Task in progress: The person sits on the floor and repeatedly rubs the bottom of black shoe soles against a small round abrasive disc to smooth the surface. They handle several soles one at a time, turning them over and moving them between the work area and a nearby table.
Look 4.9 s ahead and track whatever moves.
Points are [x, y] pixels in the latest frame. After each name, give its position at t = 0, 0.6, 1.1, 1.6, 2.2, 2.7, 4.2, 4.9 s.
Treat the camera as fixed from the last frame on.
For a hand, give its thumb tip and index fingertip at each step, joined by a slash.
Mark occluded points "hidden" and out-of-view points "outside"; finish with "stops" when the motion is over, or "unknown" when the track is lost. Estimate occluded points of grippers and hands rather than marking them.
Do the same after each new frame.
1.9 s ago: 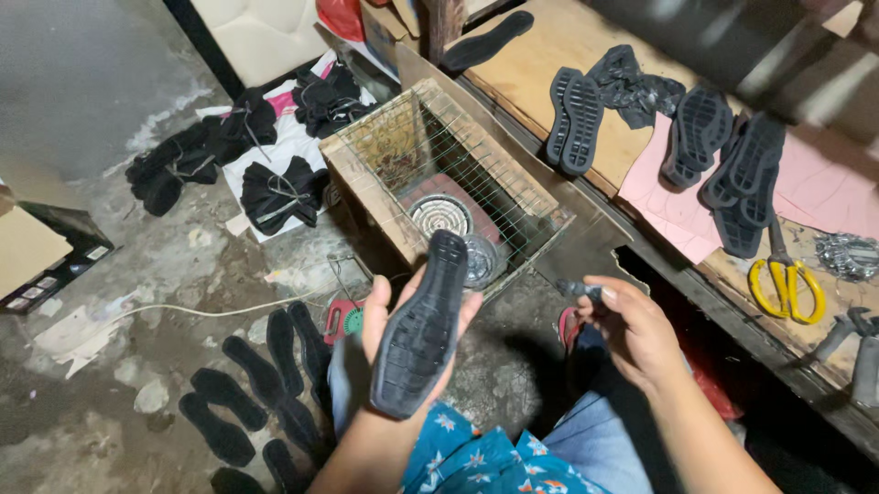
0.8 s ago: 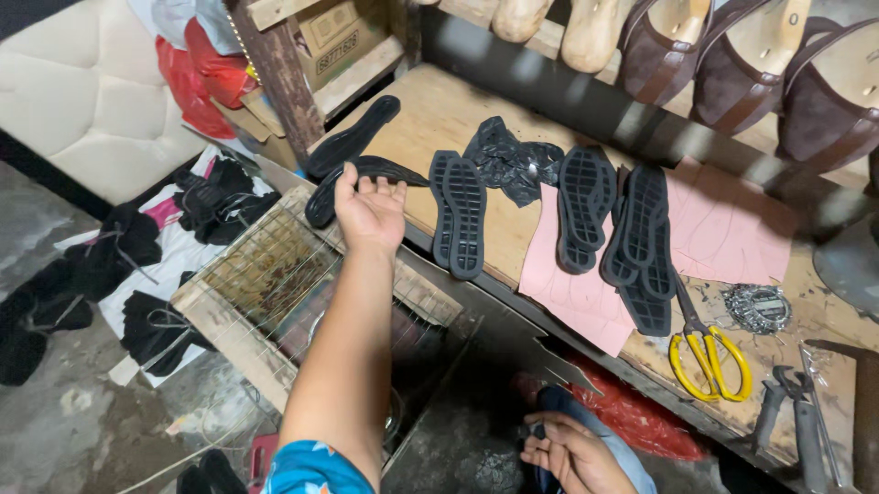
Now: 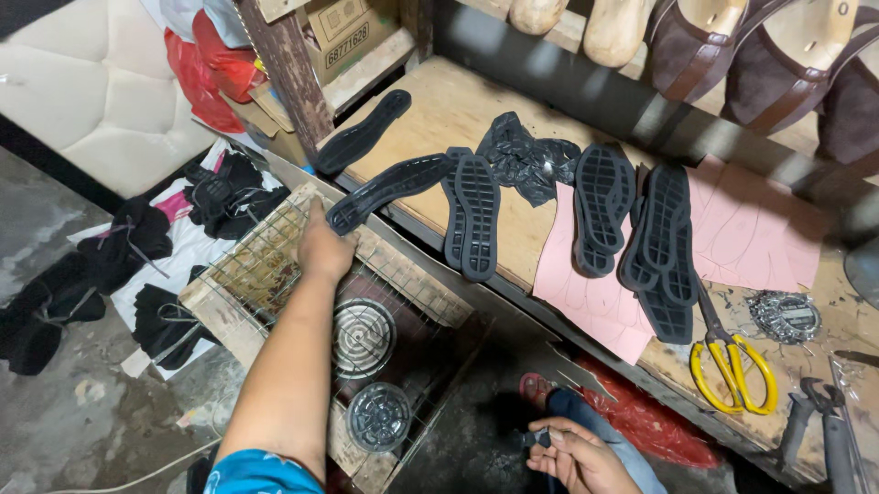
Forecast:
black rubber shoe sole: [389, 188] [395, 149] stops
black rubber shoe sole: [477, 217] [477, 217] [477, 217] [480, 222] outside outside outside outside
small dark cloth-tipped swab: [536, 438] [529, 449] [527, 442] [520, 418] [416, 409] [388, 409] [384, 427] [391, 388]
left hand: [358, 238]/[311, 195] [380, 183]/[339, 157] [486, 253]/[456, 232] [481, 248]/[460, 203] outside outside outside outside
right hand: [556, 431]/[533, 425] [548, 440]/[529, 436] [549, 439]/[529, 432] [547, 415]/[526, 408] [446, 417]/[438, 404] [402, 416]/[396, 403] [396, 428]/[394, 415] [417, 393]/[411, 375]

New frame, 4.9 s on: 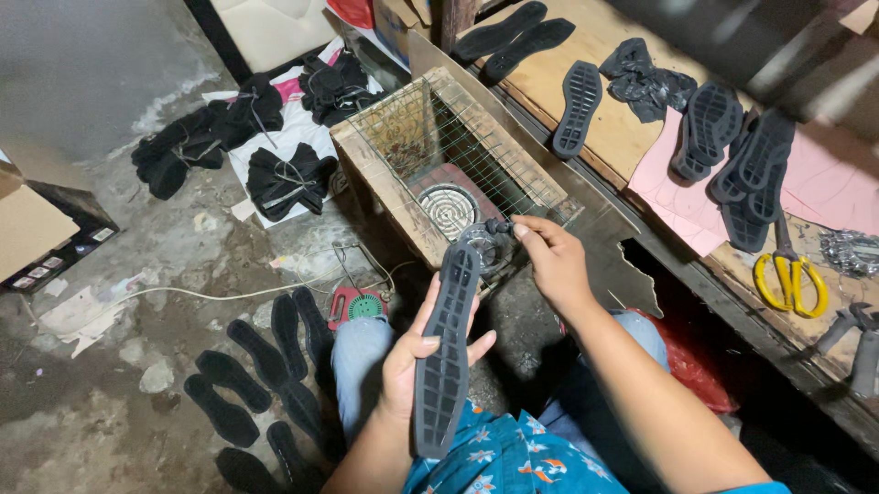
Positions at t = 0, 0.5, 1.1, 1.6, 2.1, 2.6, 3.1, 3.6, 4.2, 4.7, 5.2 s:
black rubber shoe sole: [446, 350] [459, 356] [448, 350] [444, 351] [453, 340] [464, 322] [470, 295] [467, 271] [488, 290] [494, 301] [488, 318]
small dark cloth-tipped swab: [500, 226] [485, 269] [502, 257] [516, 255] [498, 297] [500, 330] [503, 313] [480, 368] [477, 365] [498, 326] [467, 368]
left hand: [430, 342]/[443, 274] [448, 341]/[462, 273] [432, 345]/[454, 271] [418, 346]/[457, 273] [425, 327]/[462, 271] [426, 306]/[487, 270] [434, 281]/[481, 225] [435, 255]/[473, 203] [465, 264]/[501, 226] [454, 259]/[507, 227] [421, 281]/[500, 252]
right hand: [523, 232]/[517, 221] [510, 283]/[499, 266] [530, 264]/[521, 254] [545, 269]/[536, 254] [520, 315]/[512, 298] [534, 333]/[519, 318] [535, 341]/[523, 322] [518, 386]/[504, 369] [513, 384]/[496, 366] [523, 345]/[513, 325] [502, 386]/[490, 366]

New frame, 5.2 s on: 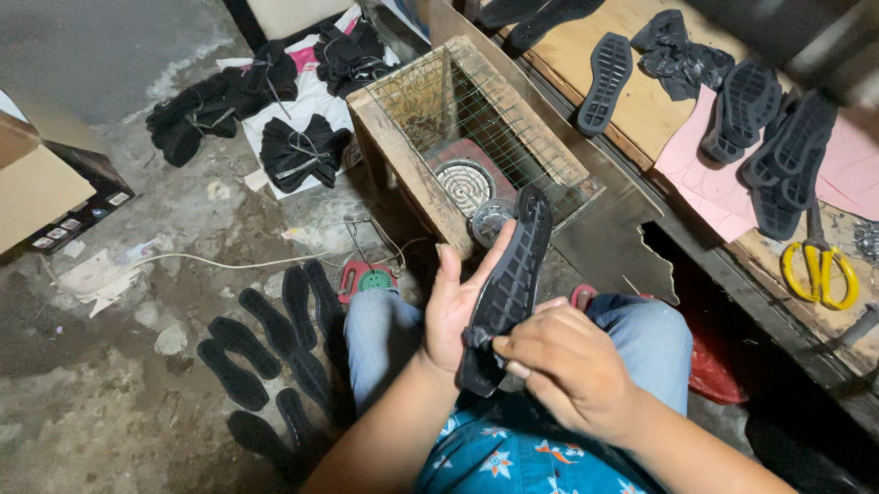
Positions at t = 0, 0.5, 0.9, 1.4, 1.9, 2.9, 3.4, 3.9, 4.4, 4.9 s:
black rubber shoe sole: [505, 291] [504, 315] [497, 323] [513, 302] [511, 257] [494, 238] [501, 257] [514, 272] [494, 284] [465, 327]
small dark cloth-tipped swab: [482, 339] [532, 260] [525, 274] [543, 255] [508, 332] [505, 345] [555, 288] [547, 272] [492, 348] [561, 294]
left hand: [438, 250]/[520, 225] [417, 267]/[523, 245] [417, 280]/[516, 256] [442, 255]/[533, 236] [445, 215]/[509, 189] [407, 204]/[492, 164] [410, 215]/[512, 183] [432, 223]/[527, 208] [409, 243]/[505, 221] [383, 261]/[500, 236]
right hand: [517, 359]/[507, 337] [557, 306]/[540, 277] [561, 320]/[544, 292] [566, 286]/[560, 263] [540, 372]/[520, 342] [545, 384]/[533, 359] [589, 317]/[580, 294] [562, 298]/[555, 273] [534, 368]/[516, 348] [600, 326]/[590, 298]

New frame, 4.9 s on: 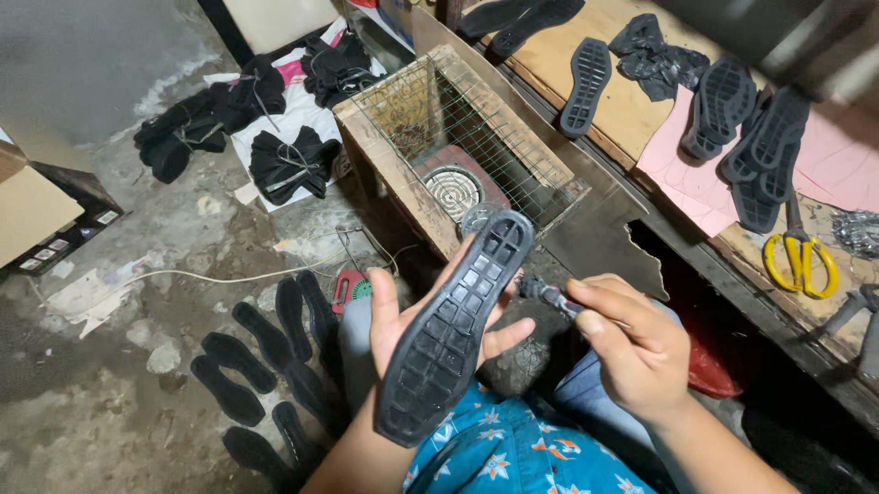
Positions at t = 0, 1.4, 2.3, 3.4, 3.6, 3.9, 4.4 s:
black rubber shoe sole: [452, 329] [467, 345] [463, 355] [448, 352] [452, 353] [455, 351] [456, 345]
small dark cloth-tipped swab: [547, 294] [498, 296] [531, 263] [542, 279] [548, 272] [555, 269] [536, 285]
left hand: [369, 268]/[484, 238] [446, 287]/[500, 258] [453, 302]/[497, 275] [431, 296]/[479, 266] [435, 301]/[487, 273] [434, 299]/[487, 270] [436, 300]/[480, 277]
right hand: [585, 323]/[574, 296] [520, 328]/[510, 307] [556, 282]/[549, 267] [571, 305]/[562, 284] [576, 292]/[569, 274] [585, 285]/[574, 269] [557, 314]/[550, 292]

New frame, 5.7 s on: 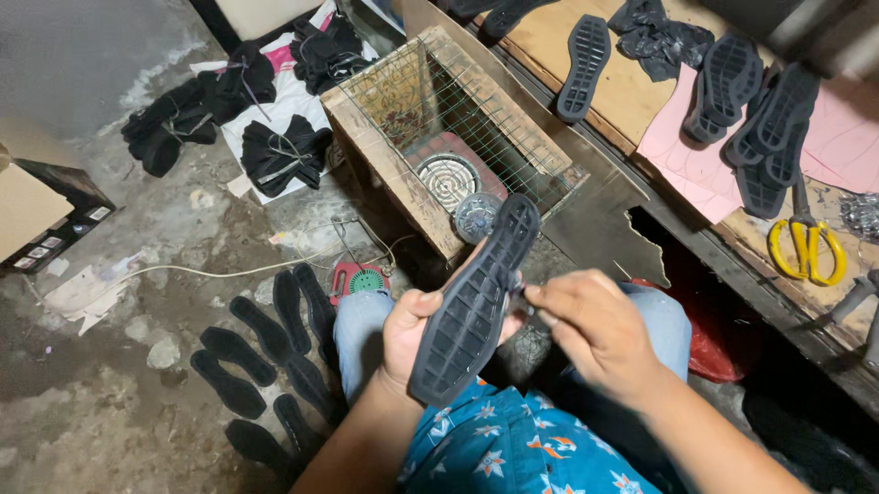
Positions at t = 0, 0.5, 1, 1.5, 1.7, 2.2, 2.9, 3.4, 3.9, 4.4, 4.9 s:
black rubber shoe sole: [474, 302] [481, 281] [477, 269] [480, 233] [482, 227] [479, 228] [495, 260] [480, 306] [460, 337] [461, 349] [454, 337]
small dark cloth-tipped swab: [516, 285] [523, 317] [509, 362] [516, 331] [493, 350] [503, 336] [511, 323] [602, 242] [547, 278] [545, 270] [600, 226]
left hand: [430, 295]/[498, 247] [429, 266]/[508, 236] [423, 251]/[499, 218] [429, 222]/[501, 180] [432, 216]/[500, 171] [434, 213]/[486, 172] [447, 232]/[504, 200] [394, 279]/[505, 247] [422, 298]/[483, 261] [432, 315]/[497, 273] [419, 285]/[485, 266]
right hand: [543, 320]/[532, 296] [563, 333]/[548, 312] [552, 381]/[532, 361] [552, 357]/[538, 332] [534, 380]/[517, 357] [537, 369]/[523, 343] [544, 336]/[528, 317] [647, 265]/[631, 241] [587, 302]/[571, 278] [580, 295]/[566, 269] [627, 254]/[622, 230]

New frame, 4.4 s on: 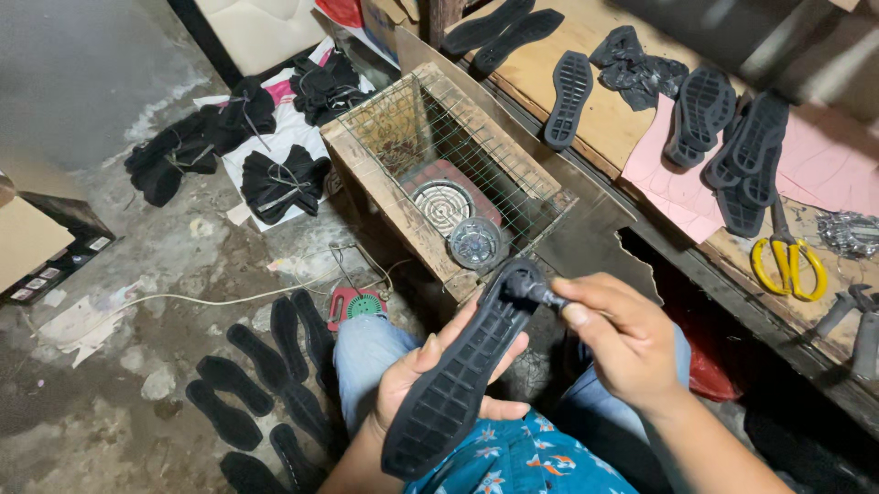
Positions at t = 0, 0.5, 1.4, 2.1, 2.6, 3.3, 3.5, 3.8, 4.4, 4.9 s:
black rubber shoe sole: [459, 370] [452, 358] [518, 112] [542, 65] [540, 61] [546, 55] stops
black rubber shoe sole: [567, 99] [567, 99] [567, 99] [567, 99] [567, 99] [591, 56] [579, 92] [386, 339] [401, 414] [424, 357]
small dark cloth-tipped swab: [537, 291] [588, 248] [627, 307] [619, 332] [615, 329] [606, 300] [597, 294] [540, 260] [481, 240] [494, 226]
left hand: [430, 337]/[492, 295] [417, 308]/[480, 288] [528, 106]/[545, 78] [522, 70]/[501, 63] [513, 69]/[493, 54] [590, 77]/[570, 45] [536, 100]/[508, 53] [330, 275]/[389, 280] [371, 376]/[415, 345] [401, 339]/[421, 272]
right hand: [572, 315]/[557, 289] [615, 274]/[610, 251] [650, 313]/[634, 302] [648, 337]/[631, 326] [644, 334]/[627, 323] [635, 308]/[618, 297] [626, 299]/[611, 289] [562, 267]/[554, 258] [492, 246]/[489, 235] [514, 227]/[509, 219]

